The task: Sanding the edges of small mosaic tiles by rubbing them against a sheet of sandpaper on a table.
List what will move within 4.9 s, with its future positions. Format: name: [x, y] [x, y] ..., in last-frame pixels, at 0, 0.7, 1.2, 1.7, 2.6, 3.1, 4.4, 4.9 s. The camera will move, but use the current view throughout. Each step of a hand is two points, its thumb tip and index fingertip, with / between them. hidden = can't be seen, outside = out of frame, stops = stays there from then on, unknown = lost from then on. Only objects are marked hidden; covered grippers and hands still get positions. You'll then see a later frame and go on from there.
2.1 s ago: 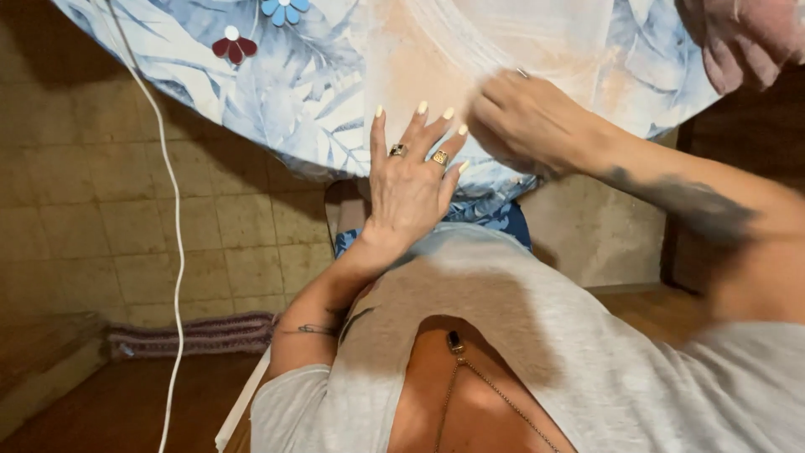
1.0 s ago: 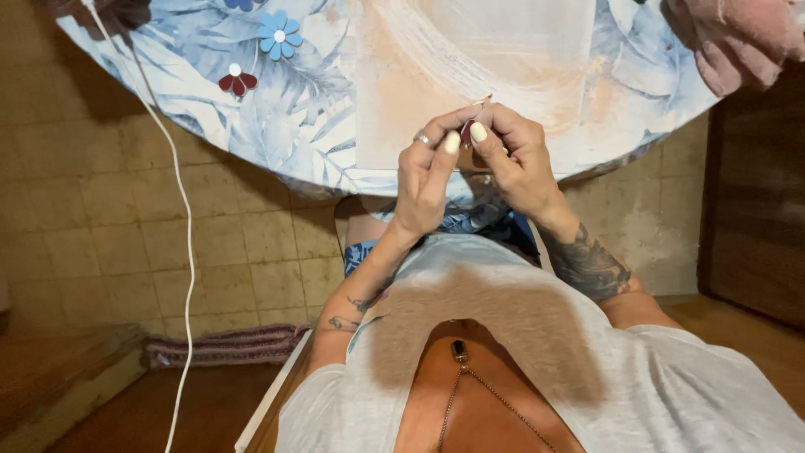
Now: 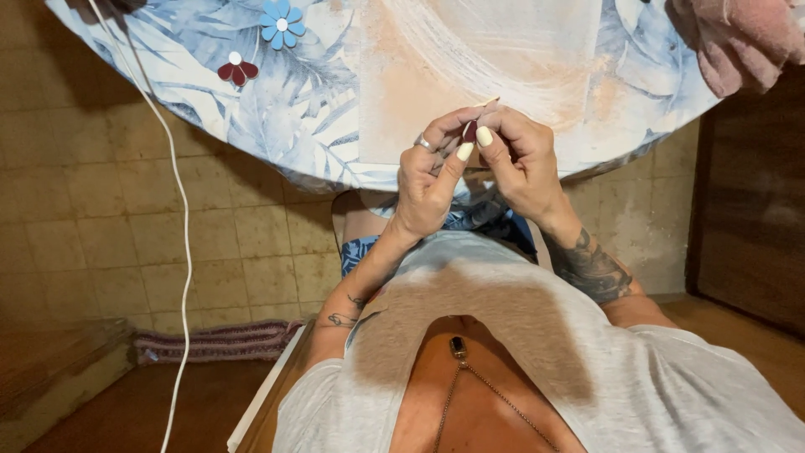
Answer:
left hand: [470, 143]/[480, 103] [464, 145]/[471, 113] [450, 145]/[458, 127] [444, 140]/[444, 119] [458, 149]/[460, 122] [461, 151]/[461, 123] [449, 132]/[463, 101] [474, 155]/[472, 124]
right hand: [476, 125]/[472, 147] [478, 126]/[467, 143] [472, 123]/[476, 151] [462, 122]/[466, 145] [545, 62]/[559, 64] [503, 52]/[505, 55] [476, 110]/[456, 127] [541, 92]/[563, 93]

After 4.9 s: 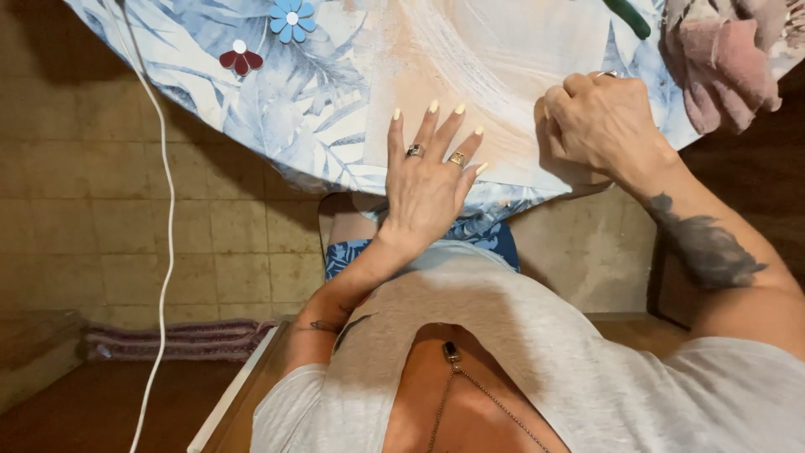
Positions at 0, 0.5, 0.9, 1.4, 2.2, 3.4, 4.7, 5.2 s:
dark red petal-shaped mosaic tile: hidden hidden hidden hidden [203, 27] [210, 38] [222, 29] [222, 29]
left hand: [479, 164]/[480, 133] [470, 163]/[477, 131] [446, 150]/[447, 127] [213, 133]/[220, 103] [174, 92]/[173, 68] [194, 92]/[180, 66] unknown
right hand: [545, 108]/[566, 112] [469, 20]/[489, 25] [482, 48]/[489, 57] [188, 4]/outside [184, 12]/[166, 9] [187, 19]/[179, 36] [544, 132]/[542, 120] [547, 133]/[543, 126]

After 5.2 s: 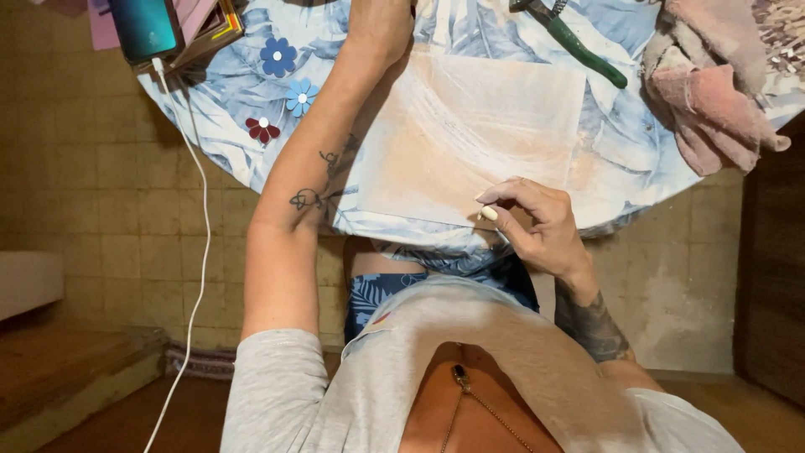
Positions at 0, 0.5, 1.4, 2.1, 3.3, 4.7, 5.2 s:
dark red petal-shaped mosaic tile: hidden hidden [434, 114] [456, 166] hidden hidden hidden
right hand: [485, 206]/[482, 200] [470, 136]/[442, 114] [471, 138]/[467, 140] [461, 159]/[472, 166] [529, 190]/[540, 191] [511, 173]/[517, 178] [506, 158]/[511, 165]

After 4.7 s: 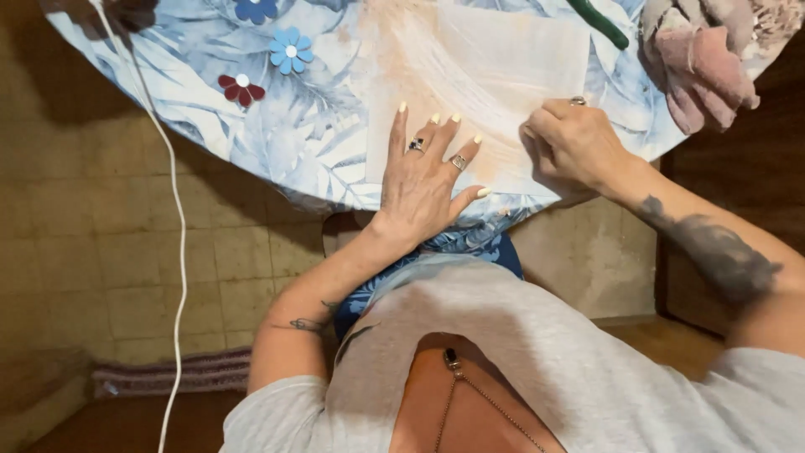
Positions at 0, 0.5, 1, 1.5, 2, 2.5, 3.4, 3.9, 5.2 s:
dark red petal-shaped mosaic tile: hidden hidden [523, 120] [519, 126] [518, 136] [514, 140] hidden hidden hidden
left hand: [485, 190]/[477, 142] [483, 193]/[476, 143] [498, 159]/[493, 123] [515, 150]/[510, 123] [502, 144]/[509, 125] [502, 145]/[509, 126] [477, 169]/[488, 139] [478, 167]/[487, 135] [503, 163]/[495, 123]
right hand: [531, 130]/[539, 134] [524, 115]/[528, 123] [530, 114]/[524, 133] [528, 121]/[522, 140] [527, 125]/[517, 138] [520, 127]/[530, 163] [411, 24]/[434, 42] [493, 95]/[505, 107] [562, 113]/[569, 122]

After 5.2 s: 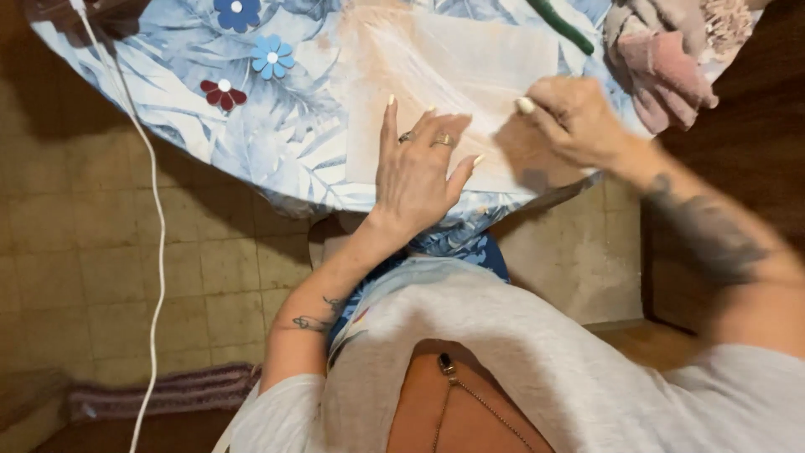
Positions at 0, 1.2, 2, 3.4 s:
left hand: [475, 157]/[466, 119] [455, 179]/[457, 145] [455, 177]/[456, 141] [474, 134]/[469, 109]
right hand: [530, 110]/[538, 119] [440, 92]/[448, 99] [405, 38]/[417, 50] [482, 114]/[471, 134]

